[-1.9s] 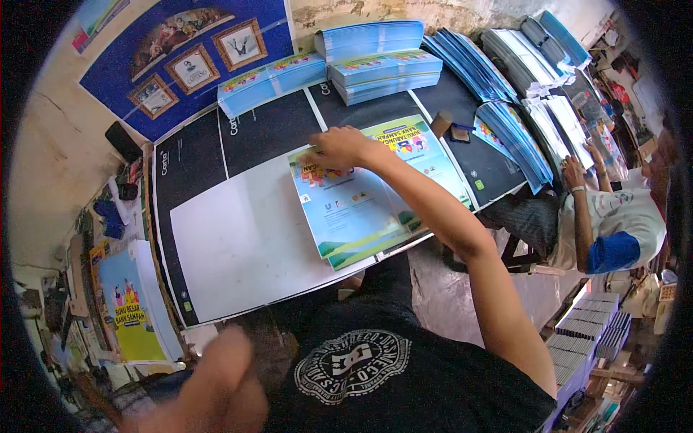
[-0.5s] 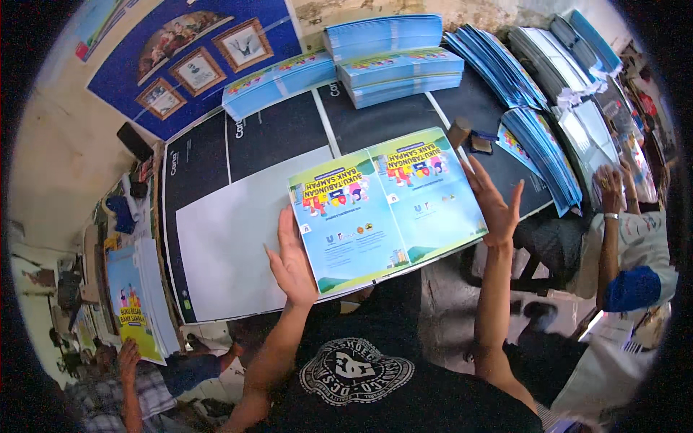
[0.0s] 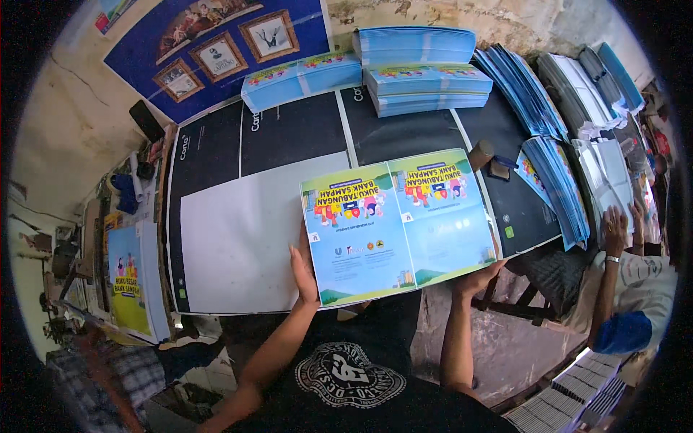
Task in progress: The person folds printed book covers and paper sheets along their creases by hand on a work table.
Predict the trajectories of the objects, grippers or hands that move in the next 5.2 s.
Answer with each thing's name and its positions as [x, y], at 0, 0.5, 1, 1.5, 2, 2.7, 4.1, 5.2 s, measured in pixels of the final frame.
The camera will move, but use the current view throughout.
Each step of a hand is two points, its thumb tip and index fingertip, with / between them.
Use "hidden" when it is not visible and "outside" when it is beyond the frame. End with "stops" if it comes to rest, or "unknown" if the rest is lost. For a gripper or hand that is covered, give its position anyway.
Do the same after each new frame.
banded bundle of folded blue booklets: [301, 79] [301, 79] [301, 79] [301, 79] [306, 79] [318, 75] [475, 15] [435, 67]
left hand: [287, 246]/[311, 223] [294, 249]/[323, 232] [286, 160]/[286, 149] [286, 153]/[289, 145] [288, 153]/[291, 146] [321, 171]/[317, 167] [314, 159]/[316, 156] [315, 160]/[316, 159]
right hand: [502, 260]/[489, 235] [495, 254]/[488, 242] [541, 254]/[546, 193] [294, 69]/[312, 85] [306, 61]/[300, 64] [312, 66]/[321, 71] [511, 24]/[510, 20] [459, 43]/[448, 42]

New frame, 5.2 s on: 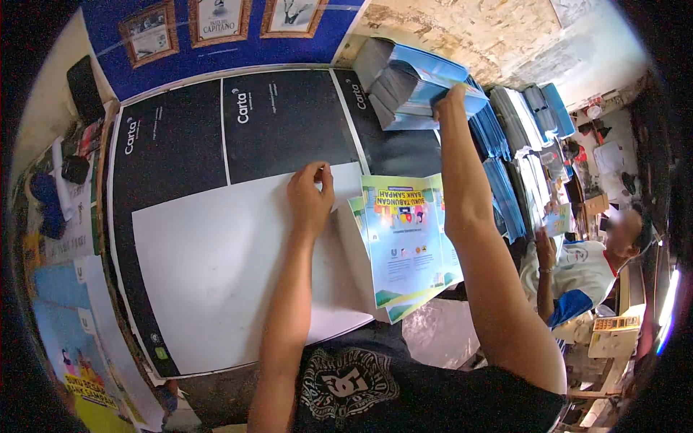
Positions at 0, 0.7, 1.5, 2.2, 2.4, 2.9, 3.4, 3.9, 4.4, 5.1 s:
thick stack of flat printed book covers and sheets: [417, 240] [417, 240] [408, 226] [415, 227] [422, 231] [419, 230] [415, 231] [409, 231] stops
left hand: [326, 169]/[324, 168] [313, 158]/[322, 160] [288, 158]/[308, 160] [342, 182]/[351, 174] [366, 178]/[369, 169] [390, 178]/[391, 166] [338, 200]/[346, 180] [304, 198]/[313, 174] [275, 159]/[296, 156] [294, 162]/[308, 173]
right hand: [455, 76]/[440, 70] [546, 201]/[551, 192] [482, 234]/[468, 225] [474, 236]/[470, 226] [477, 239]/[465, 231] [467, 229]/[455, 218] [467, 239]/[457, 229] [466, 242]/[455, 233] [465, 246]/[455, 236] [469, 248]/[455, 243]

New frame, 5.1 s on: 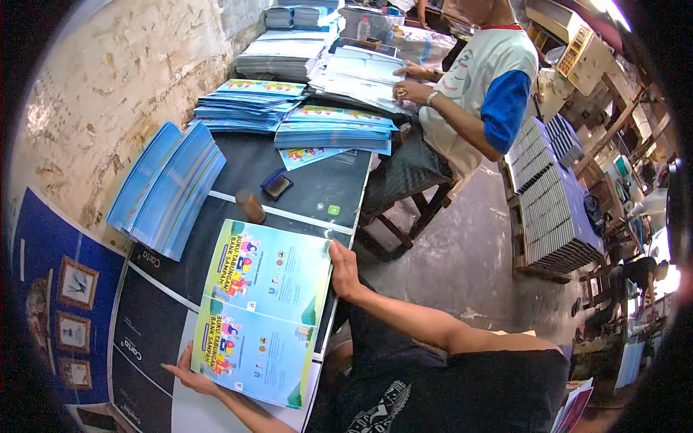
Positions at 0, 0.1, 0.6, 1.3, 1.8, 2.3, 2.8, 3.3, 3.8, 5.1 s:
thick stack of flat printed book covers and sheets: [263, 313] [263, 313] [263, 314] [266, 313] [261, 316] [261, 317] [265, 292] [270, 288] [272, 292] [266, 309]
left hand: [165, 365]/[184, 347] [166, 368]/[184, 349] [167, 364]/[185, 346] [172, 371]/[190, 345] [171, 372]/[190, 346] [240, 406]/[240, 379] [253, 372]/[246, 357] [276, 360]/[259, 366] [278, 373]/[255, 372] [233, 369]/[219, 334]
right hand: [331, 244]/[320, 250] [329, 244]/[317, 249] [332, 247]/[317, 246] [344, 245]/[322, 233] [334, 244]/[322, 241] [334, 239]/[326, 234] [332, 199]/[320, 199] [319, 190]/[314, 208] [304, 250]/[303, 258] [271, 342]/[271, 342]

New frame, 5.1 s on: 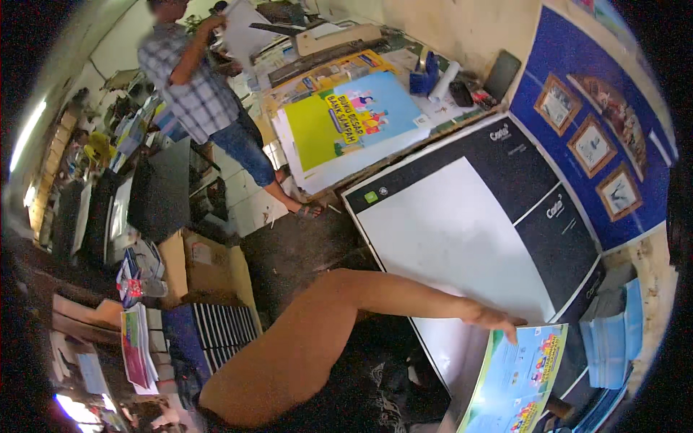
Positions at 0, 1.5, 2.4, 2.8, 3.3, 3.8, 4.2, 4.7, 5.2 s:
thick stack of flat printed book covers and sheets: [513, 390] [488, 385] [489, 386] [500, 385] [526, 371] [527, 373] [504, 383] [546, 416] [517, 383]
left hand: [514, 347]/[527, 335] [541, 330]/[527, 338] [538, 335]/[528, 337] [537, 315]/[530, 317] [483, 290]/[508, 260] [445, 284]/[481, 255] [445, 295]/[470, 260] unknown
right hand: [486, 360]/[478, 347] outside/[469, 420] [484, 428]/[475, 420] [495, 432]/[497, 431] [497, 432]/[546, 431] outside/[549, 424] outside [511, 432]/[577, 385] outside

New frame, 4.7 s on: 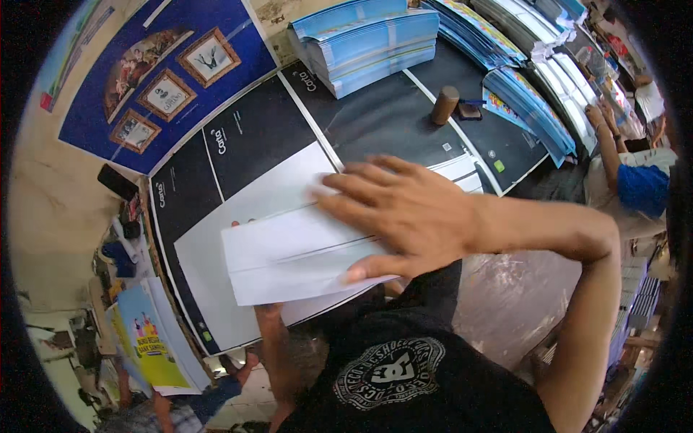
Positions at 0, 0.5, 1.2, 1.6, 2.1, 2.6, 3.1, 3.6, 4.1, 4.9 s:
thick stack of flat printed book covers and sheets: [352, 238] [352, 226] [352, 219] [358, 229] [362, 223] [375, 217] [325, 208] [281, 235] [293, 232] [226, 180]
right hand: [361, 303]/[310, 183] [531, 129]/[473, 103] [469, 223]/[448, 201] [463, 231]/[446, 209] unknown

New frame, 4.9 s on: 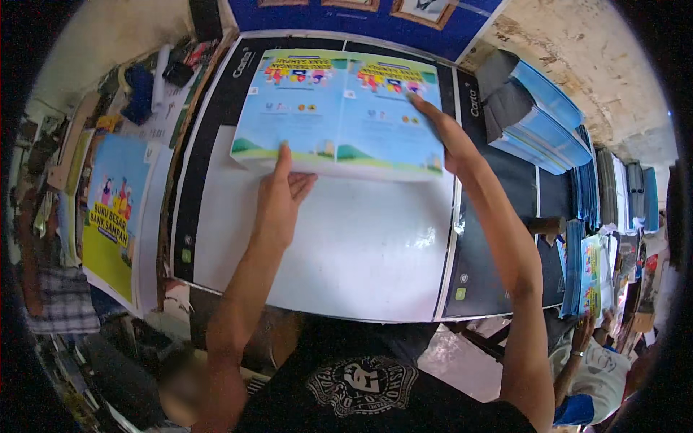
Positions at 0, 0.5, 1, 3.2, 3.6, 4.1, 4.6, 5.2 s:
thick stack of flat printed book covers and sheets: [341, 111] [331, 51] [321, 53] stops
left hand: [281, 146]/[304, 160] [277, 65]/[287, 83] outside [502, 415]/[506, 396] [505, 412]/[509, 395] [507, 403]/[509, 389] [513, 399]/[515, 389] [493, 195]/[489, 190]
right hand: [414, 101]/[401, 109] outside/[447, 14] [423, 178]/[436, 180] [450, 155]/[450, 162] [447, 156]/[447, 162] [449, 155]/[448, 160] [452, 156]/[451, 160] [463, 152]/[459, 164]

